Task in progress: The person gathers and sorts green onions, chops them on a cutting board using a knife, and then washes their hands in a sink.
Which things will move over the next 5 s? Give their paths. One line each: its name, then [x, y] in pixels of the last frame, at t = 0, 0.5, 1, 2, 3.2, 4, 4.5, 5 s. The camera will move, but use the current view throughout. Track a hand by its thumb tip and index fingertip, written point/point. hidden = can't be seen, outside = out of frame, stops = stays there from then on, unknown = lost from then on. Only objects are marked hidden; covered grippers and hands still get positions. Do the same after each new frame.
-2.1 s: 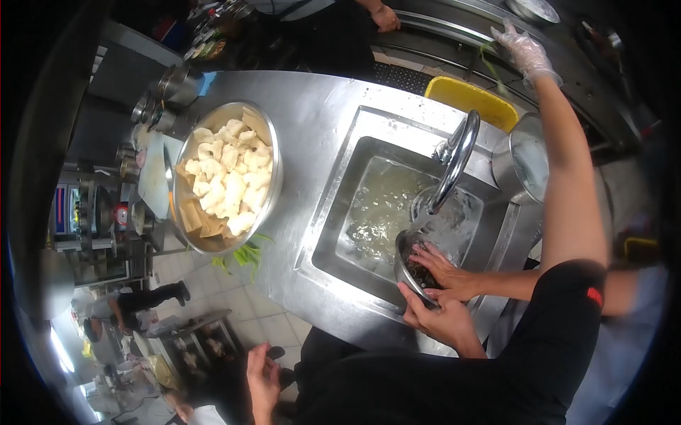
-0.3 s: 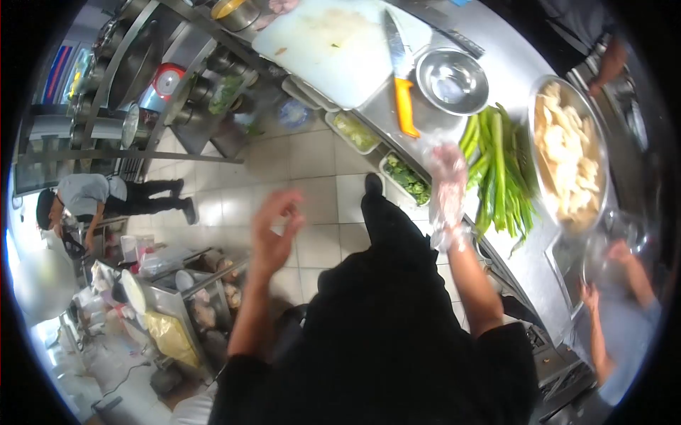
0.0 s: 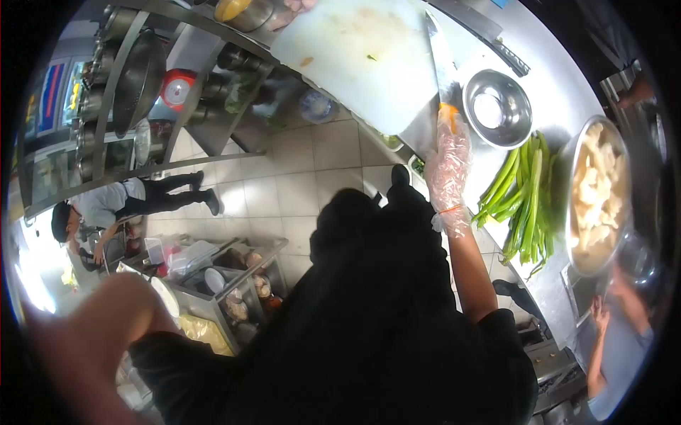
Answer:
orange-handled chef's knife: [445, 87] [436, 88] [364, 91] [341, 117] [284, 49] [393, 34] [391, 54] [391, 54]
pink cloth: [292, 8] [292, 8] outside [294, 4] [298, 4] outside stops
right hand: [441, 147]/[445, 121] [410, 124]/[434, 113] [326, 112]/[352, 115] [293, 139]/[329, 131] [243, 87]/[276, 68] [380, 111]/[391, 98] [499, 340]/[517, 336] [509, 359]/[524, 354]

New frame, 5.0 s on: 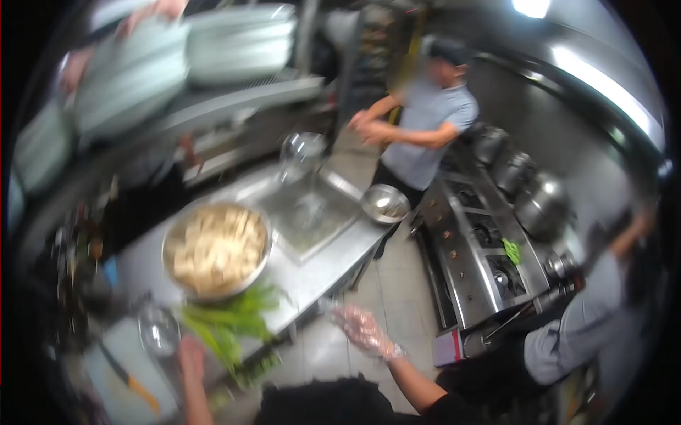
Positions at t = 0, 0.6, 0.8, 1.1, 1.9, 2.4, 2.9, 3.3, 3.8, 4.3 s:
smaller bunch of green onions: [223, 329] [210, 334] [218, 330] [227, 338] [217, 352] [205, 355] [213, 370] [154, 382] [181, 369] [151, 392]
left hand: [186, 338]/[190, 329] [199, 333]/[192, 333] [194, 310]/[186, 318] [197, 317]/[192, 316] [173, 328]/[178, 329] [173, 335]/[178, 337] [187, 344]/[197, 343] [139, 361]/[140, 356] [160, 346]/[162, 342] [129, 377]/[126, 374]
right hand: [343, 325]/[333, 311] [210, 333]/[196, 320] [212, 329]/[206, 315] [234, 314]/[223, 308] [255, 306]/[255, 300] [207, 330]/[200, 323] [219, 356]/[213, 352] [204, 337]/[206, 324] [185, 350]/[184, 347] [196, 336]/[202, 333]

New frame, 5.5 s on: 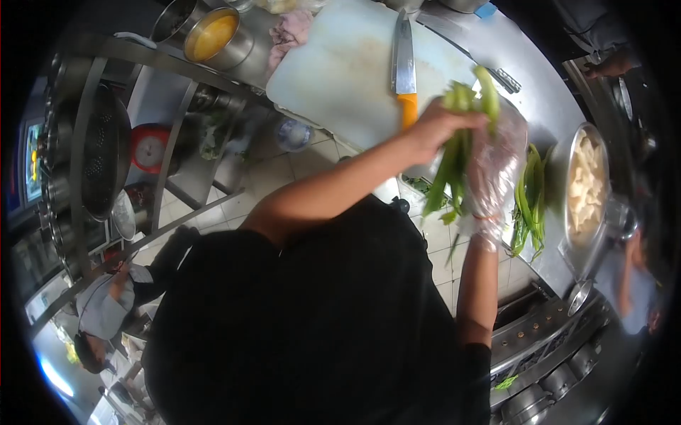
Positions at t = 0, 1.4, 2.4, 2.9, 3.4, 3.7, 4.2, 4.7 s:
smaller bunch of green onions: [455, 143] [332, 55] stops
left hand: [482, 118]/[481, 108] [366, 79]/[382, 47] [514, 174]/[510, 170] [520, 163]/[512, 155] [509, 132]/[501, 128] [514, 122]/[502, 117] [525, 158]/[514, 154] [532, 161]/[526, 160]
right hand: [480, 127]/[483, 115] [424, 122]/[443, 101] [537, 225]/[542, 220] [535, 231]/[546, 218] [526, 230]/[535, 219] [535, 235]/[546, 224] stops

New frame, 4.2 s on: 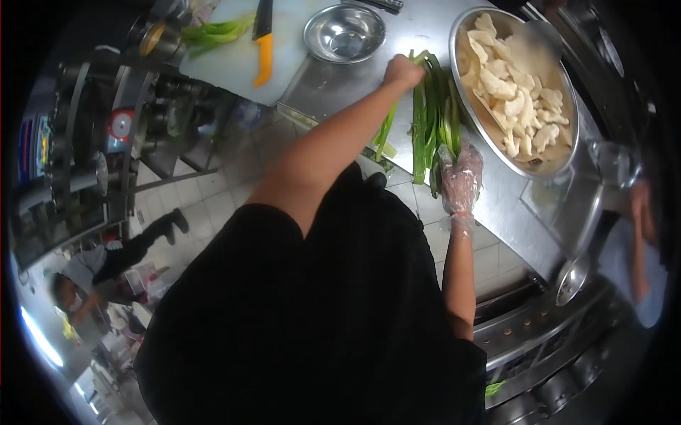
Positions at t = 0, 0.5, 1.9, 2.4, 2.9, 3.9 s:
larger bunch of green onions: [434, 117] [433, 120] [385, 115] [384, 107] [441, 123] [390, 110]
left hand: [422, 70]/[410, 71] [432, 71]/[427, 74] [405, 61]/[406, 67] [417, 66]/[410, 64] [444, 63]/[433, 59] [395, 62]/[397, 60]
right hand: [446, 153]/[464, 137] [444, 154]/[462, 136] [449, 157]/[462, 138] [454, 160]/[468, 142] [447, 159]/[462, 138] [428, 99]/[427, 88]

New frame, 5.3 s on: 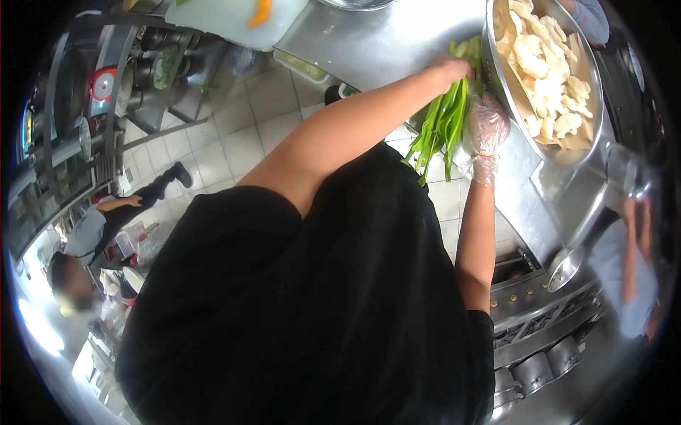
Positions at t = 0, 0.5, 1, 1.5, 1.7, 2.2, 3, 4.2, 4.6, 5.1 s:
orange-handled chef's knife: [262, 10] [262, 10] [262, 10] [262, 10] [262, 10] [262, 10] [262, 10] [262, 10] outside outside
larger bunch of green onions: [445, 115] [431, 98] [405, 100] [382, 90] [321, 77] [160, 60] [168, 59] [136, 50] outside outside
left hand: [469, 73]/[460, 69] [445, 49]/[441, 54] [421, 52]/[421, 53] [381, 40]/[390, 43] [314, 24]/[326, 24] [143, 29]/[160, 9] [159, 22]/[191, 16] [135, 30]/[151, 10] outside [220, 2]/outside
right hand: [477, 97]/[483, 97] [467, 105]/[472, 105] [455, 96]/[459, 97] [462, 90]/[485, 88] [456, 83]/[479, 85] [453, 86]/[462, 89] [150, 92]/[154, 77] [159, 48]/[167, 44] outside outside

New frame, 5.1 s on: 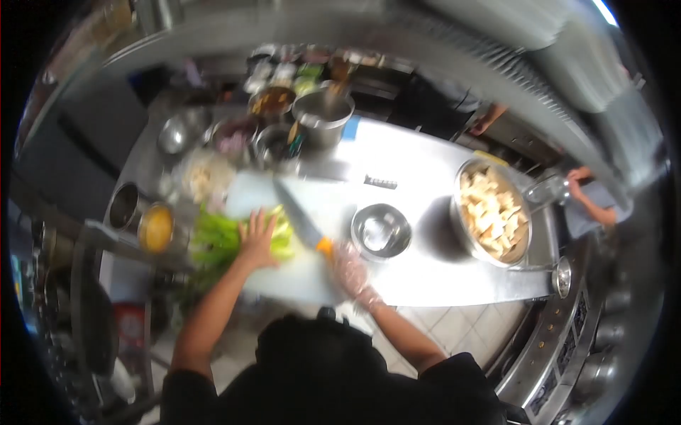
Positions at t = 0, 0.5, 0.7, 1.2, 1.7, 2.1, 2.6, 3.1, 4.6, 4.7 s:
orange-handled chef's knife: [309, 228] [323, 228] [322, 225] [326, 222] [326, 222] [326, 222] [326, 222] [326, 222] [323, 258] [326, 257]
smaller bunch of green onions: [243, 228] [250, 226] [259, 224] [244, 220] [238, 220] [238, 216] [236, 217] [247, 219] [249, 232] [248, 231]
larger bunch of green onions: [243, 243] [248, 237] [259, 234] [244, 232] [235, 232] [238, 227] [235, 229] [243, 230] [250, 247] [248, 245]
left hand: [278, 267]/[274, 216] [286, 253]/[290, 220] [288, 254]/[301, 223] [282, 255]/[297, 229] [269, 253]/[275, 220] [268, 245]/[277, 221] [273, 250]/[283, 214] [289, 224]/[291, 214] [300, 241]/[302, 227] [300, 242]/[301, 227]
right hand: [336, 259]/[338, 245] [340, 267]/[347, 251] [342, 270]/[352, 250] [304, 244]/[307, 232] [285, 244]/[284, 230] [287, 241]/[286, 230] [281, 242]/[283, 228] [312, 244]/[313, 226] [312, 286]/[318, 286] [315, 288]/[321, 281]

